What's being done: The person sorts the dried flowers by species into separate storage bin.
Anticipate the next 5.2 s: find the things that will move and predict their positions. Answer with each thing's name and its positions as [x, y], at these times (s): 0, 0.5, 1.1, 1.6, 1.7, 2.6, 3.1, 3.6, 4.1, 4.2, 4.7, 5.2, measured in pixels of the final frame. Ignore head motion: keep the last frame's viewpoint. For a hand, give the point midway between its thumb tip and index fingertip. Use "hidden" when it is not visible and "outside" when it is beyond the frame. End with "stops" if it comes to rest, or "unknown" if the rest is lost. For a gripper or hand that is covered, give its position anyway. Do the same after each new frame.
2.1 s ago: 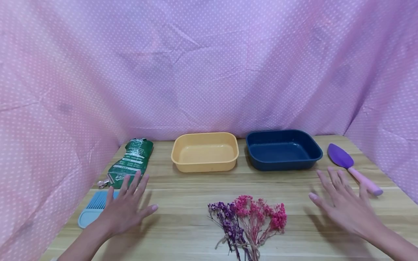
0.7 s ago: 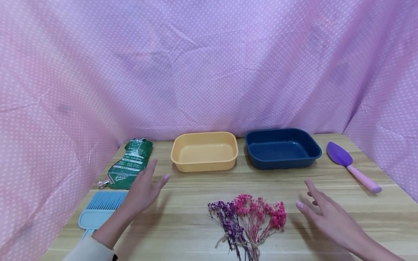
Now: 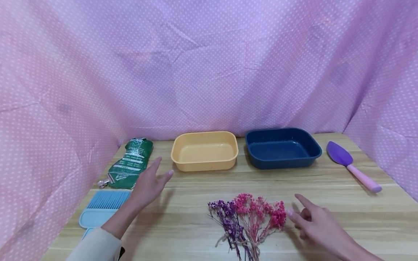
short pink dried flower sprig: [275, 220] [275, 216] [285, 211] [287, 211] [287, 209] [278, 177] [258, 163] [239, 152] [228, 139] [226, 137] [226, 137] [221, 136]
left hand: [162, 165] [169, 162] [174, 157] stops
right hand: [291, 205] [275, 210] [286, 209] [291, 210] [291, 209] [277, 176] [256, 163] [238, 153] [226, 139] [224, 138] [224, 138] [218, 137]

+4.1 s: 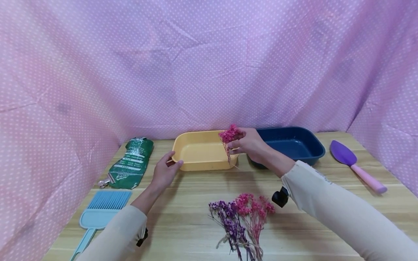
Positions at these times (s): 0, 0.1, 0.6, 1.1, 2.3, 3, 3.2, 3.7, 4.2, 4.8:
short pink dried flower sprig: [229, 139] [227, 137] [227, 137] [222, 136] [209, 156] stops
right hand: [227, 139] [225, 138] [225, 138] [219, 137] [217, 139] [239, 156] [249, 165] [266, 190] [266, 212] [256, 215]

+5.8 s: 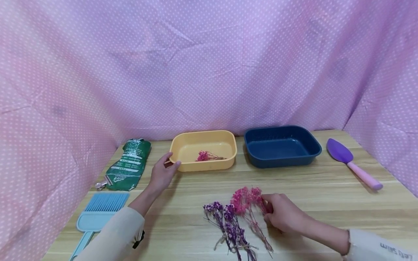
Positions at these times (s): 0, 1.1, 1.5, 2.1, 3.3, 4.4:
wispy pink dried flower sprig: [259, 202] [265, 193] [259, 185] [250, 176] [219, 129] [211, 140]
long pink dried flower sprig: [248, 213] [256, 208] [248, 210] stops
right hand: [262, 212] [271, 198] [263, 192] [252, 182] [219, 136] [213, 145]

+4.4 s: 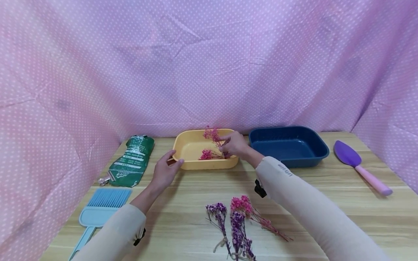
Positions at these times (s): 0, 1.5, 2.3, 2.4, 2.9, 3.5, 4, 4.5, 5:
wispy pink dried flower sprig: [216, 139] [211, 149] stops
long pink dried flower sprig: [253, 215] [253, 215] [253, 215] [253, 215] [253, 215] [255, 214] [254, 196] [243, 188] [237, 171]
right hand: [217, 144] [246, 162] [268, 198] [267, 203] [258, 218] [259, 218] [259, 205] [247, 195] [241, 178]

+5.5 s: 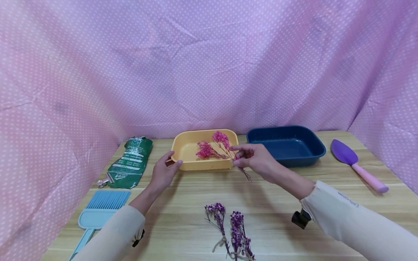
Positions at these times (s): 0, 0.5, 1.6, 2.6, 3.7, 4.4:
long pink dried flower sprig: [229, 149] [221, 128] [211, 138] [214, 142] stops
left hand: [174, 157] [174, 156] [174, 155] [174, 155] [171, 161] [176, 186]
right hand: [232, 156] [223, 133] [214, 142] [221, 131] [298, 147] [319, 140]

